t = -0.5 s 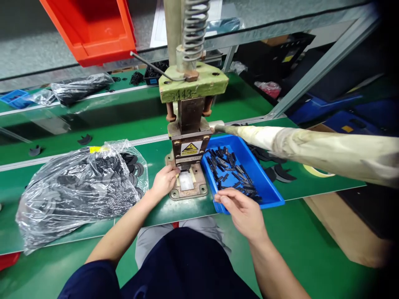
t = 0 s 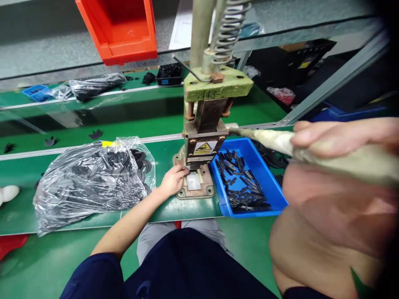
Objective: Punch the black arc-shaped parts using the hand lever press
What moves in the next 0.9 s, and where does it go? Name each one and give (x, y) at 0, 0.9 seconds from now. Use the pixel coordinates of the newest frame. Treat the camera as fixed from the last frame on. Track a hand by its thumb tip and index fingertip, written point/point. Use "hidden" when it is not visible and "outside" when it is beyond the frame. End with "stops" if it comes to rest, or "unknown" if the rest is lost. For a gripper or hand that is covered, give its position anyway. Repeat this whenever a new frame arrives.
tape-wrapped press lever: (284, 161) (245, 175)
left hand: (180, 177)/(190, 173) (149, 168)/(149, 166)

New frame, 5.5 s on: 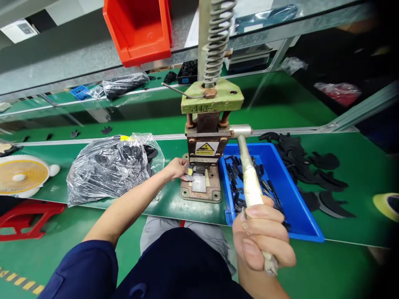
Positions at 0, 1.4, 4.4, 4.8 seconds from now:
tape-wrapped press lever: (252, 187) (251, 186) (271, 188) (343, 160)
black arc-shaped part: hidden (149, 175) hidden (180, 175)
left hand: (194, 174)/(191, 170) (150, 178)/(152, 175) unknown
right hand: (243, 233)/(250, 241) (244, 234)/(256, 246) (259, 243)/(291, 242) (254, 192)/(321, 162)

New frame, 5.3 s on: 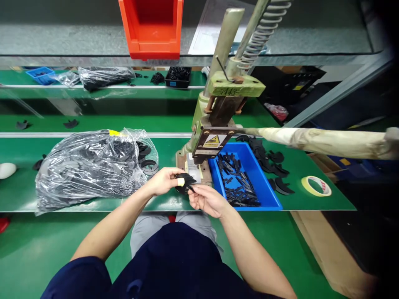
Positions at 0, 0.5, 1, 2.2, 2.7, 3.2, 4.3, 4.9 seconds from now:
black arc-shaped part: (186, 184) (187, 193) (186, 184) hidden (120, 119) (83, 118) stops
black arc-shaped part: (186, 179) (187, 190) (186, 180) hidden (119, 118) (84, 117) stops
small black plastic strip: hidden hidden hidden hidden hidden (209, 181) (199, 194) (200, 192)
left hand: (188, 183)/(189, 178) (190, 190)/(195, 191) (187, 183)/(187, 181) unknown
right hand: (192, 186)/(189, 193) (187, 197)/(184, 199) (191, 190)/(184, 193) (227, 190)/(226, 193) (230, 183)/(228, 186) (214, 177)/(213, 176) (202, 198)/(202, 193) (201, 191)/(199, 192)

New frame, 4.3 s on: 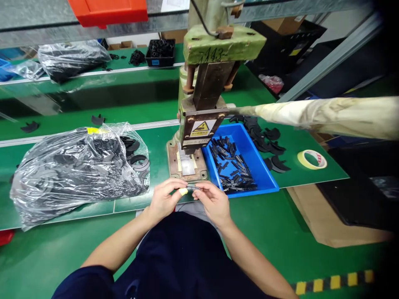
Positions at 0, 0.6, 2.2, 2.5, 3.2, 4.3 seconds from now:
tape-wrapped press lever: (318, 115) (318, 115) (318, 115) (264, 153) (242, 160) (243, 159)
small black plastic strip: (191, 189) (192, 187) (183, 155) (182, 157) hidden hidden
black arc-shaped part: hidden hidden hidden hidden (139, 165) (159, 165)
left hand: (185, 189)/(187, 190) (186, 191)/(189, 186) (176, 161)/(185, 159) (175, 163)/(185, 160) (140, 170)/(139, 167) (155, 168)/(156, 164)

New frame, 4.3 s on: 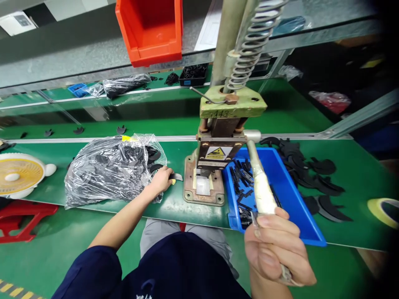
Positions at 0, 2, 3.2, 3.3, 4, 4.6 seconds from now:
black arc-shaped part: (176, 177) (192, 179) (191, 174) stops
black arc-shaped part: hidden hidden hidden hidden (162, 170) (176, 176)
left hand: (171, 179)/(173, 176) (197, 178)/(193, 174) (157, 167)/(159, 166) (154, 173)/(158, 170) (161, 174)/(165, 171) (178, 181)/(175, 174)
right hand: (268, 247)/(261, 253) (261, 244)/(263, 255) (262, 246)/(263, 251) (263, 248)/(264, 252) (261, 242)/(259, 251) (263, 244)/(259, 252)

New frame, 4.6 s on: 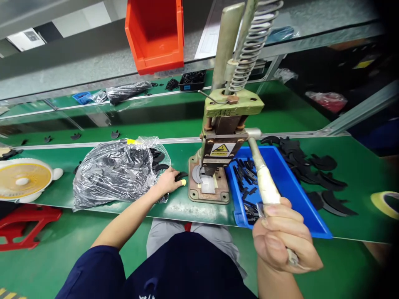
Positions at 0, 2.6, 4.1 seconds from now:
tape-wrapped press lever: (268, 187) (277, 184) (328, 147)
black arc-shaped part: (196, 174) (200, 178) (199, 203)
black arc-shaped part: (181, 176) (201, 171) (198, 200)
left hand: (183, 181)/(180, 175) (199, 175)/(194, 172) (188, 205)/(195, 208)
right hand: (270, 232)/(267, 241) (284, 235)/(292, 238) (207, 204)/(197, 196)

